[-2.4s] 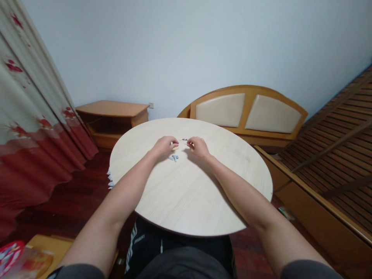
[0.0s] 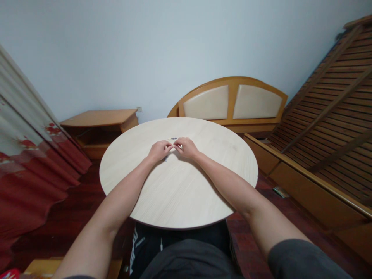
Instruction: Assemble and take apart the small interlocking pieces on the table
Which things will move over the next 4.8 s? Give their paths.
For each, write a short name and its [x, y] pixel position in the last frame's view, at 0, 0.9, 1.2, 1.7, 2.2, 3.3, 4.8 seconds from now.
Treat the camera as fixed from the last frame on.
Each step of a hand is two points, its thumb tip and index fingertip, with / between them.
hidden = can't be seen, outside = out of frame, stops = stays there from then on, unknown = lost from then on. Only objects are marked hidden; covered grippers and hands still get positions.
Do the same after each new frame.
small dark gray piece: [172, 138] [172, 138] [172, 138] [172, 138] [172, 138] [202, 142] [173, 145]
small tan piece: [173, 146] [173, 144] [173, 144] [157, 144] [158, 148] hidden hidden
left hand: [173, 146]/[172, 148] [172, 146]/[171, 147] [171, 146]/[171, 146] [156, 145]/[155, 145] [157, 147]/[157, 149] [157, 144]/[159, 145] [172, 146]/[173, 148]
right hand: [174, 147]/[174, 147] [173, 146]/[173, 147] [174, 146]/[173, 147] [175, 145]/[174, 148] [177, 140]/[177, 143] [205, 143]/[201, 142] [174, 146]/[172, 145]

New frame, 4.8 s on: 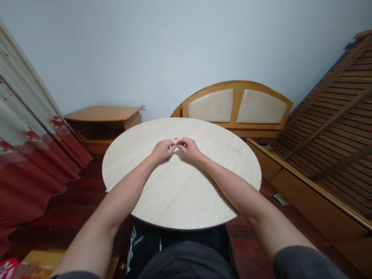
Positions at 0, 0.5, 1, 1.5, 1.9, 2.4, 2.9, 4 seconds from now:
small dark gray piece: [177, 145] [178, 144] [177, 144] [180, 142] [195, 151] [193, 154] hidden hidden
left hand: [175, 146]/[176, 148] [175, 145]/[175, 147] [176, 146]/[176, 147] [175, 146]/[176, 146] [173, 145]/[174, 145] [170, 142]/[171, 143] [166, 141]/[168, 142] [177, 148]/[177, 147]
right hand: [177, 146]/[176, 145] [178, 146]/[176, 146] [177, 147]/[175, 145] [182, 144]/[179, 143] [196, 154]/[195, 153] [194, 154]/[194, 154] [179, 143]/[174, 141] [182, 146]/[178, 144]

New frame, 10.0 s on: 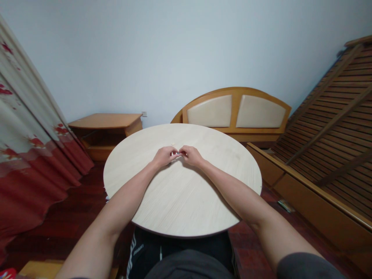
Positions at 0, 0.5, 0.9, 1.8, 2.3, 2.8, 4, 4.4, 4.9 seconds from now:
small dark gray piece: [178, 153] [178, 153] [178, 152] [192, 153] [193, 157] [194, 157] hidden hidden hidden
small tan piece: hidden hidden hidden hidden hidden hidden [179, 145] [203, 145] [183, 146]
left hand: [179, 155]/[177, 155] [178, 155]/[177, 155] [179, 155]/[178, 153] [175, 150]/[176, 151] [174, 150]/[175, 151] [170, 146]/[172, 148] [167, 145]/[169, 148] [168, 146]/[170, 148] [175, 152]/[176, 153]
right hand: [181, 155]/[179, 155] [180, 154]/[178, 155] [181, 154]/[178, 154] [192, 153]/[191, 154] [195, 158]/[194, 159] [196, 158]/[194, 159] [183, 148]/[180, 148] [206, 147]/[203, 145] [186, 149]/[182, 147]

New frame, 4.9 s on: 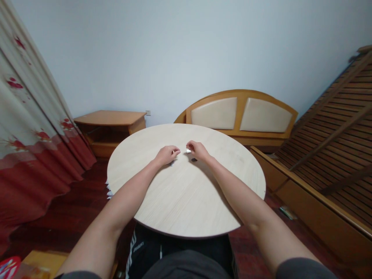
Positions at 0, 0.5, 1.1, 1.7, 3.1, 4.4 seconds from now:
small tan piece: [187, 146] [180, 149] [179, 150] [180, 150] [179, 150] [168, 150]
left hand: [179, 152]/[179, 153] [180, 153]/[180, 153] [179, 151]/[179, 152] [178, 153]/[180, 151] [179, 151]/[179, 151] [168, 152]/[167, 151]
right hand: [189, 150]/[186, 148] [185, 156]/[178, 149] [180, 151]/[178, 153] [180, 153]/[180, 152] [181, 150]/[182, 153] [191, 144]/[191, 149]

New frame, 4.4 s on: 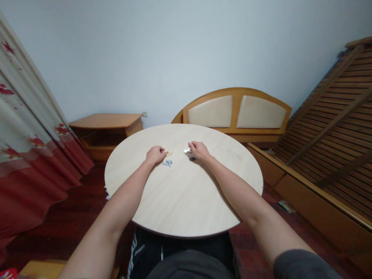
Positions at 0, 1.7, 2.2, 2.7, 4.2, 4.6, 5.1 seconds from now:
bunch of white interlocking pieces: [187, 150] [219, 146] stops
bunch of dark gray interlocking pieces: [192, 159] [192, 159] [192, 159] [190, 158] [228, 154] stops
bunch of blue-gray interlocking pieces: [167, 163] [167, 163] [167, 163] [167, 163] [167, 163] [175, 160] [197, 151]
left hand: [166, 153]/[165, 152] [164, 147]/[164, 153] stops
right hand: [188, 143]/[189, 149] [208, 143]/[208, 143] [208, 141]/[207, 144] [188, 161]/[189, 157] [166, 166]/[162, 162] [175, 160]/[171, 162] [195, 151]/[192, 152]

